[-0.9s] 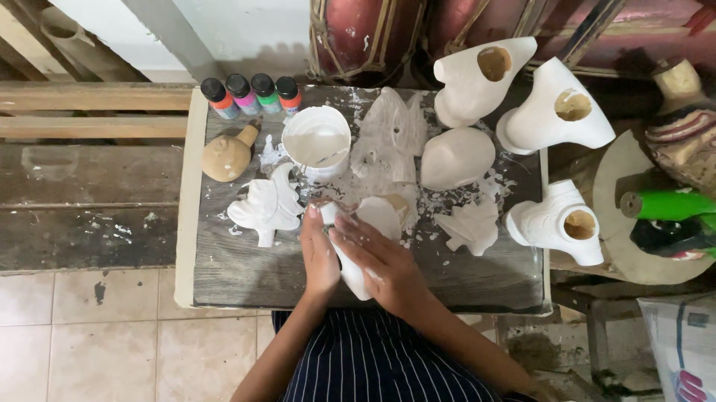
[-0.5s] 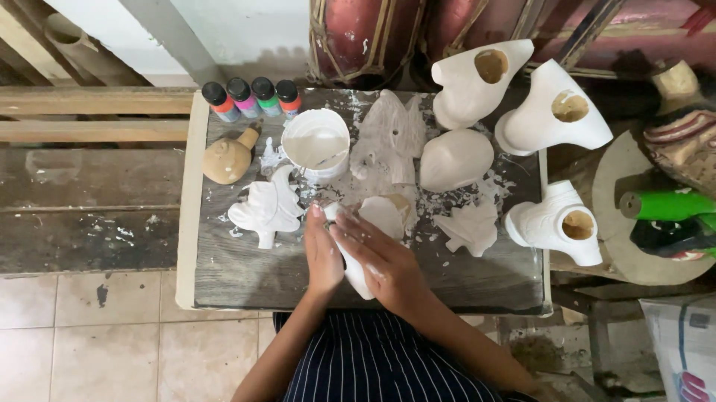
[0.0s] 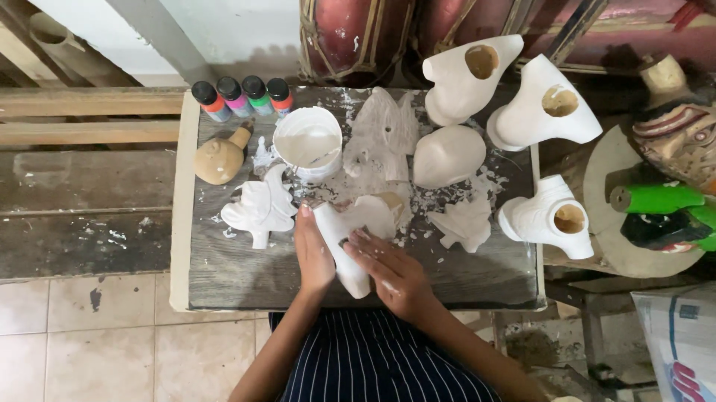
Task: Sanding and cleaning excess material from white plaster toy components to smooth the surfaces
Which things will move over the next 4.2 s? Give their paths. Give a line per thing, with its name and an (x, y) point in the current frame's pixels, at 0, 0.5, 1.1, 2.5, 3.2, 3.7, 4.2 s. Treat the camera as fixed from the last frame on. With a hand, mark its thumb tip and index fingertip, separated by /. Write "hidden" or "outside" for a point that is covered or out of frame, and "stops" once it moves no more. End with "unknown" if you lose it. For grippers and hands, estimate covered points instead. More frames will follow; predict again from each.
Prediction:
small dark sandpaper piece: (346, 241) (364, 228) (341, 260) (343, 248) (349, 235) (355, 274) (406, 216)
left hand: (304, 211)/(323, 200) (304, 211)/(327, 201) (305, 213)/(323, 200) (297, 204)/(304, 190) (297, 203)/(302, 188) (295, 196)/(301, 184) (296, 198)/(318, 188)
right hand: (364, 260)/(341, 251) (383, 247)/(364, 234) (362, 276)/(337, 267) (360, 263)/(342, 255) (372, 253)/(350, 240) (379, 304)/(356, 281) (425, 214)/(421, 203)

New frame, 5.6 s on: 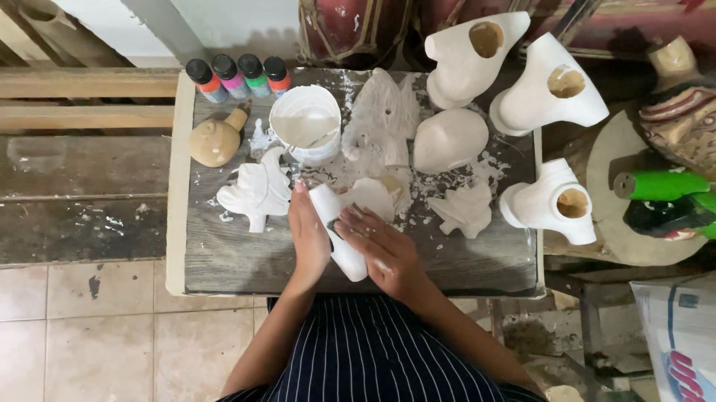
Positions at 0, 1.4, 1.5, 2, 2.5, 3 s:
white plaster-coated puppet torso: (349, 220) (320, 233) (322, 235) (379, 216) (389, 233) (378, 221)
left hand: (301, 188)/(325, 179) (281, 189)/(298, 187) (288, 189)/(308, 188) (397, 209)/(349, 184) (379, 207)/(371, 191) (363, 224)/(372, 196)
right hand: (355, 241)/(330, 231) (347, 261)/(352, 193) (353, 269)/(354, 207) (409, 240)/(401, 219) (413, 227)/(434, 174) (399, 184)/(404, 170)

